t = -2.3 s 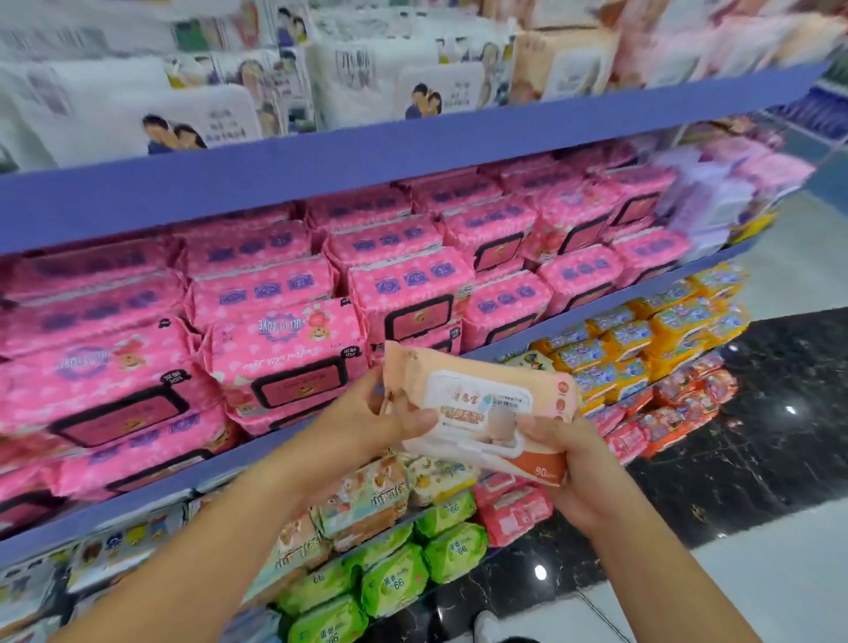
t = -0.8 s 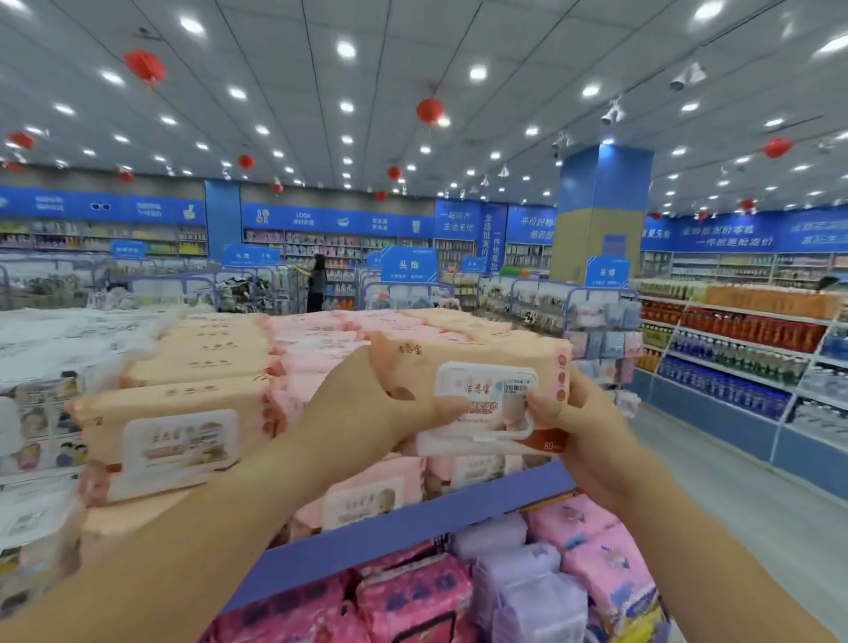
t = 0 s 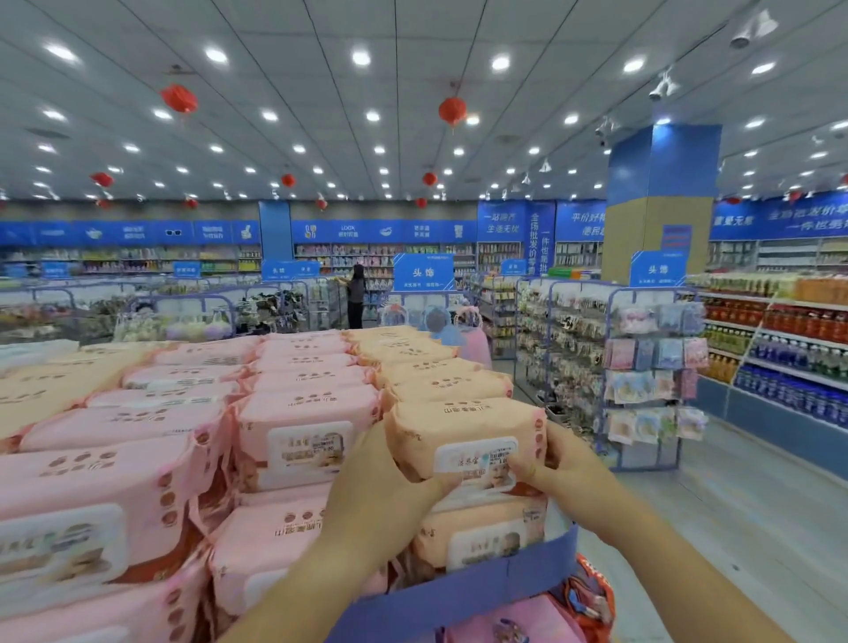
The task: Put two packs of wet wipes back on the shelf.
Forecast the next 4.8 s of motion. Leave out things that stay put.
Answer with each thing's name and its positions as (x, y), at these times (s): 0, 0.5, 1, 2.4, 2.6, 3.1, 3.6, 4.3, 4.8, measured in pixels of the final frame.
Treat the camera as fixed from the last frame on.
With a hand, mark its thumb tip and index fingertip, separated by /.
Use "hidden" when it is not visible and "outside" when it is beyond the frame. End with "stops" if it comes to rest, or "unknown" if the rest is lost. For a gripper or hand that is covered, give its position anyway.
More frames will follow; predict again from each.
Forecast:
peach wet wipes pack with white lid: (468, 448) (474, 454) (430, 562) hidden hidden hidden hidden hidden hidden
left hand: (467, 478)/(431, 425) (423, 472)/(425, 455) outside unknown
right hand: (504, 458)/(503, 426) (513, 455)/(525, 436) outside unknown

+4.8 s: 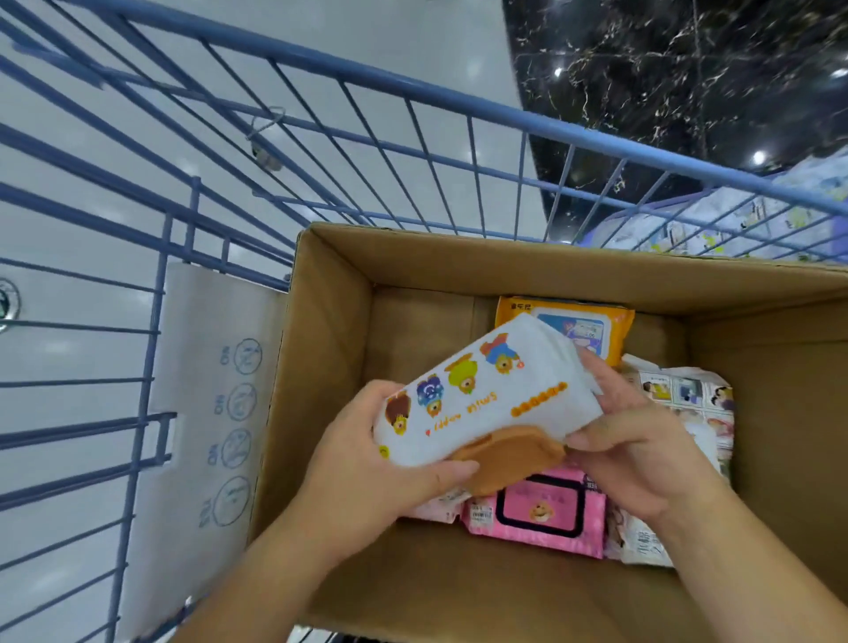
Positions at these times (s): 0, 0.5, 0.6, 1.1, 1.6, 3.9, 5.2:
white wet wipes pack with brown lid: (488, 404) (411, 371) (399, 346) (352, 331) (389, 364) outside hidden
pale pink wet wipes pack with white lid: (437, 508) (437, 508) (437, 508) (391, 490) (597, 436) hidden hidden
left hand: (485, 487)/(433, 404) (393, 406)/(388, 352) (385, 376)/(378, 332) (327, 352)/(322, 328) (363, 404)/(356, 340) outside unknown
right hand: (577, 462)/(531, 352) (484, 405)/(456, 372) (450, 438)/(447, 409) (397, 510)/(420, 471) (649, 470)/(581, 413) unknown

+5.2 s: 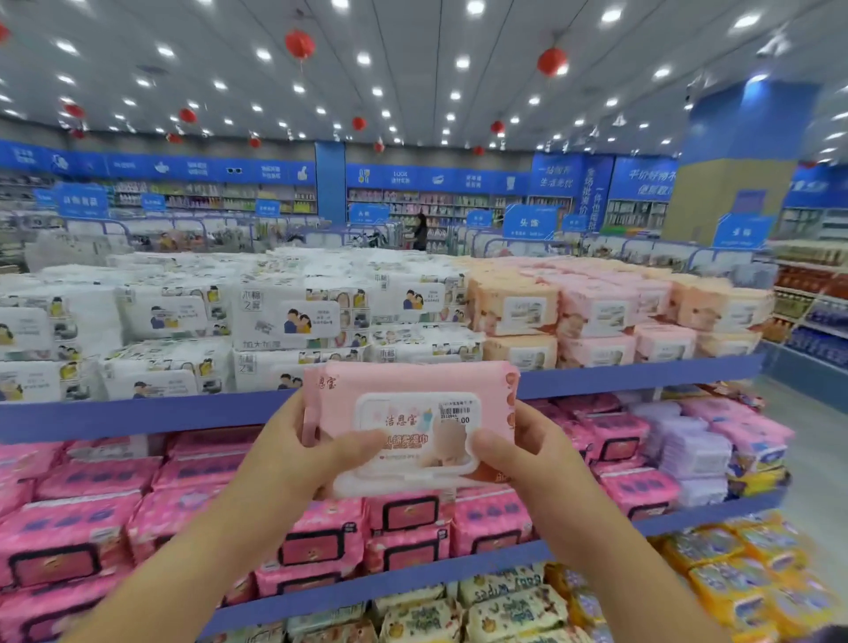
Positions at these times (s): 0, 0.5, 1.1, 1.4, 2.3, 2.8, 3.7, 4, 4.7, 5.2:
pale pink wet wipes pack with white lid: (411, 427) (633, 338) (723, 288) (682, 291) (681, 306) (681, 306) hidden hidden hidden hidden
left hand: (385, 450)/(368, 395) (646, 323)/(616, 312) (723, 293)/(684, 260) (694, 297)/(644, 271) (700, 306)/(666, 291) (597, 468)/(548, 459) unknown
right hand: (473, 444)/(460, 407) (680, 336)/(666, 330) (744, 297)/(735, 260) (702, 300)/(682, 270) (724, 308)/(709, 298) (642, 445)/(614, 427) outside outside outside outside

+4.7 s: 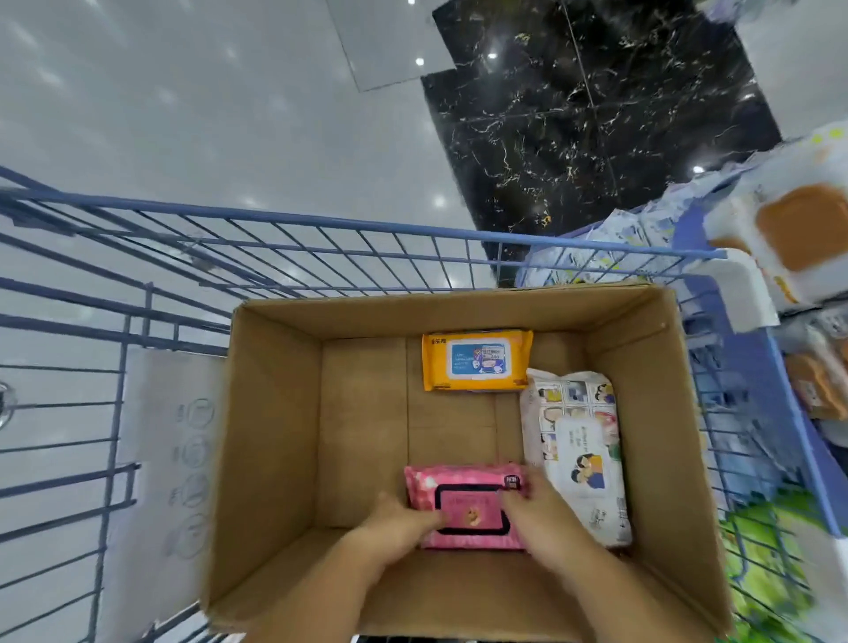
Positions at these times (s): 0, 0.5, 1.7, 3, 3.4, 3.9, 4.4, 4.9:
hot pink wet wipes pack with black-rimmed lid: (466, 506) (451, 453) (418, 421) (377, 438) (385, 449) (368, 443) hidden hidden
orange wet wipes pack with blue label: (477, 361) (477, 361) (477, 361) (494, 391) (489, 404) (655, 457) hidden hidden
left hand: (465, 516)/(436, 510) (438, 462)/(421, 464) (383, 389)/(367, 403) (378, 475)/(365, 418) (373, 504)/(362, 453) (321, 510)/(335, 434) unknown
right hand: (495, 496)/(481, 481) (490, 449)/(485, 420) (462, 429)/(474, 403) (492, 388)/(500, 378) (492, 398)/(499, 390) (695, 479)/(670, 429) unknown

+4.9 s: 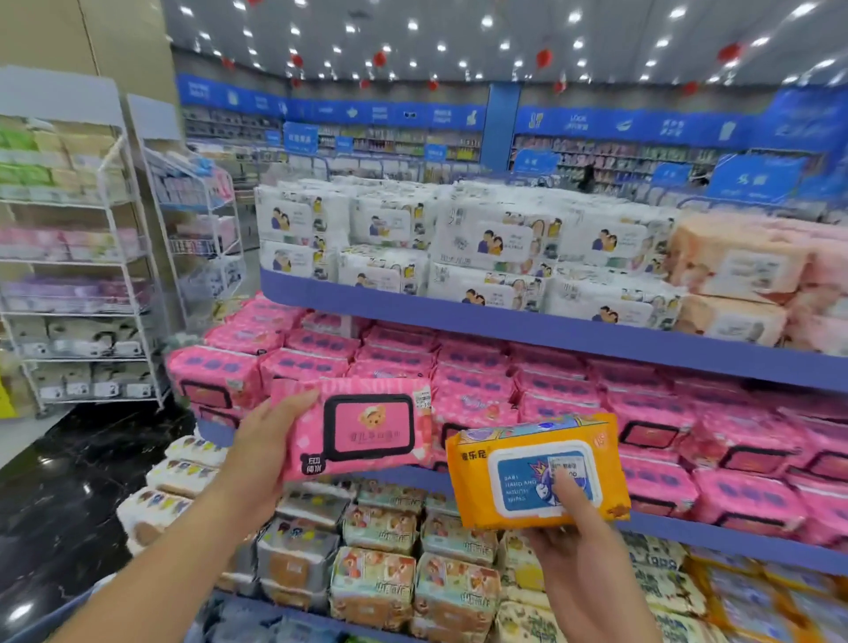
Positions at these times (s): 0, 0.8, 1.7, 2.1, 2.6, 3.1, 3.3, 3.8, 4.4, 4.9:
hot pink wet wipes pack with black-rimmed lid: (355, 424) (640, 430) (640, 454) (631, 451) (631, 451) (631, 451) hidden hidden hidden hidden
orange wet wipes pack with blue label: (538, 472) outside outside outside outside outside outside outside outside outside
left hand: (325, 398)/(334, 399) (652, 390)/(647, 392) (678, 457)/(682, 417) outside outside outside outside outside outside outside
right hand: (550, 481)/(550, 453) outside outside outside outside outside outside outside outside outside

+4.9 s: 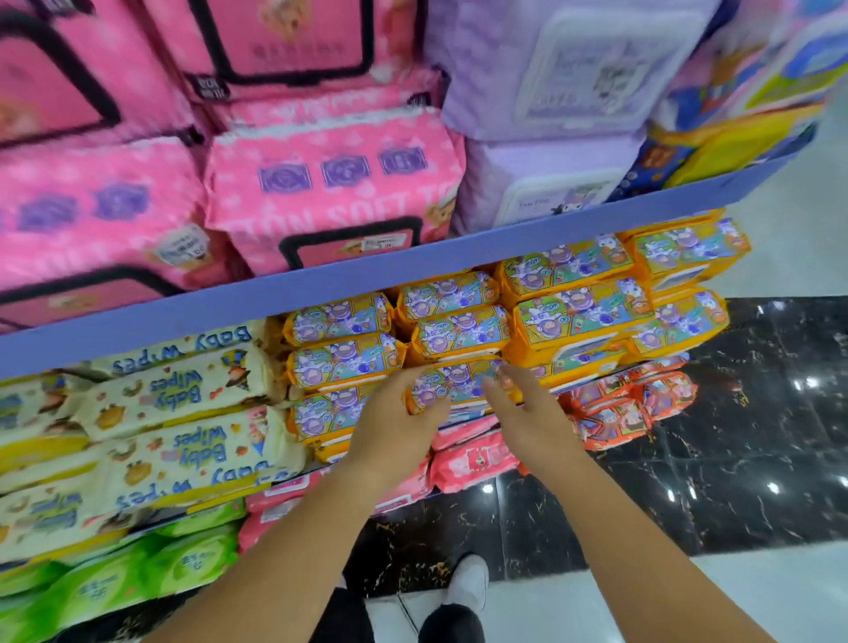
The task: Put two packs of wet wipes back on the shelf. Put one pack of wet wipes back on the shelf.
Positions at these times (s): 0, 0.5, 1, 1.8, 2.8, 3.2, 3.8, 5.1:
left hand: (445, 396)/(437, 375) (123, 574)/(138, 541) unknown
right hand: (485, 379)/(499, 360) (355, 476)/(366, 437) unknown

